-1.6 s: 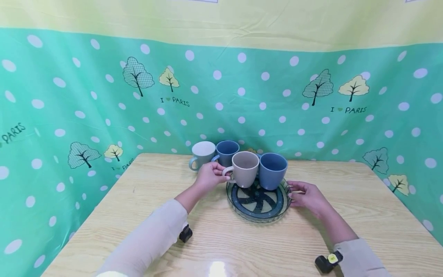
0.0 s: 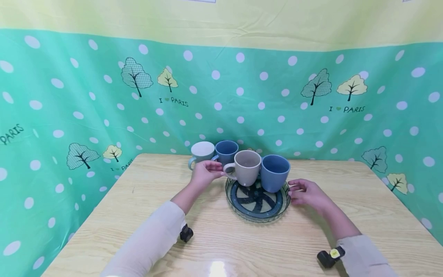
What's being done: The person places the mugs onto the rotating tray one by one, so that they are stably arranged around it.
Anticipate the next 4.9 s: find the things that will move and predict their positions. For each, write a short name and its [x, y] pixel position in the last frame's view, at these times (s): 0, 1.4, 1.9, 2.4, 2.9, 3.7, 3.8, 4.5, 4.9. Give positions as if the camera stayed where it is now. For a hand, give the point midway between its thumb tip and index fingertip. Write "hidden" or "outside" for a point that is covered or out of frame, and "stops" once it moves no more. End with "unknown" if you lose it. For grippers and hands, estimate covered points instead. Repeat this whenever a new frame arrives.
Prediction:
left hand: [220, 171] [207, 173] [196, 168] [192, 165] [188, 163] [189, 163] [190, 163] [190, 166] [188, 166]

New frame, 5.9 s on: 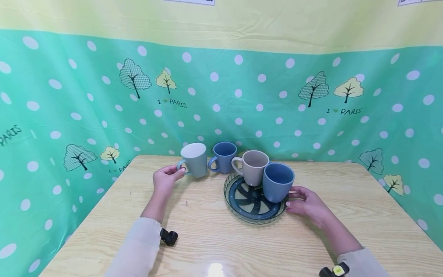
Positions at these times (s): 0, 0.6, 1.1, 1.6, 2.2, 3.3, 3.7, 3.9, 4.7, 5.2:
pale green mug with white interior: [195, 160] [192, 160] [192, 159] [194, 160] [199, 161] [210, 163] [217, 165] [220, 165] [229, 165] [235, 172]
left hand: [179, 168] [175, 168] [176, 168] [176, 169] [180, 170] [192, 173] [198, 174] [201, 175] [212, 176] [219, 181]

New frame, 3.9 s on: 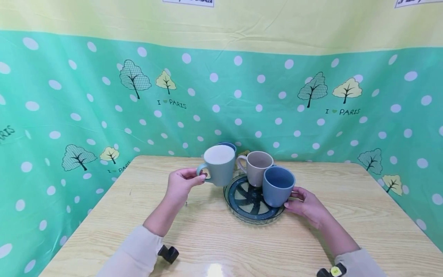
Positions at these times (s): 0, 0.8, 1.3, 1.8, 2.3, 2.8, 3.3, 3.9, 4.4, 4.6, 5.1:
pinkish beige mug: [258, 168] [258, 168] [258, 168] [258, 168] [262, 167] [264, 167] [268, 167] [271, 167] stops
pale green mug with white interior: [219, 165] [229, 165] [234, 172] [235, 175] [237, 174] [238, 173] [240, 171] stops
blue mug: [278, 186] [278, 186] [278, 186] [278, 186] [278, 189] [277, 191] [276, 193] [273, 196] stops
left hand: [201, 175] [211, 176] [219, 181] [220, 185] [221, 184] [221, 181] [222, 176] [223, 172] [221, 172] [217, 170] [212, 170]
right hand: [285, 198] [285, 199] [285, 199] [286, 199] [284, 200] [283, 202] [286, 201] [287, 195] [288, 193] [287, 192] [286, 188]

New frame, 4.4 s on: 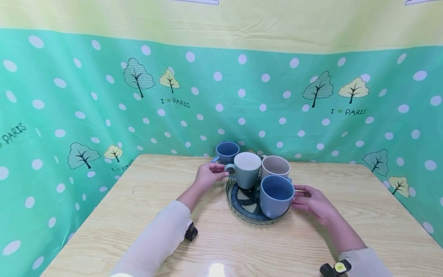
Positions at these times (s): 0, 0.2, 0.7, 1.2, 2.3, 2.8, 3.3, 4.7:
left hand: [224, 172] [220, 170] [215, 169] [209, 164] [210, 165] [211, 164] [212, 164] [208, 167]

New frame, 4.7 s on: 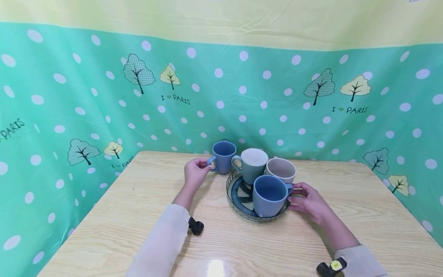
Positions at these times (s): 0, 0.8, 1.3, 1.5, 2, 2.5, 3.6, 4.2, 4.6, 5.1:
blue mug: [224, 157] [217, 160] [215, 159] [215, 159] [216, 160] [220, 161] [232, 167] [236, 171] [239, 176] [242, 177]
left hand: [208, 164] [200, 167] [197, 168] [197, 168] [197, 168] [200, 169] [211, 174] [216, 180] [220, 186] [229, 195]

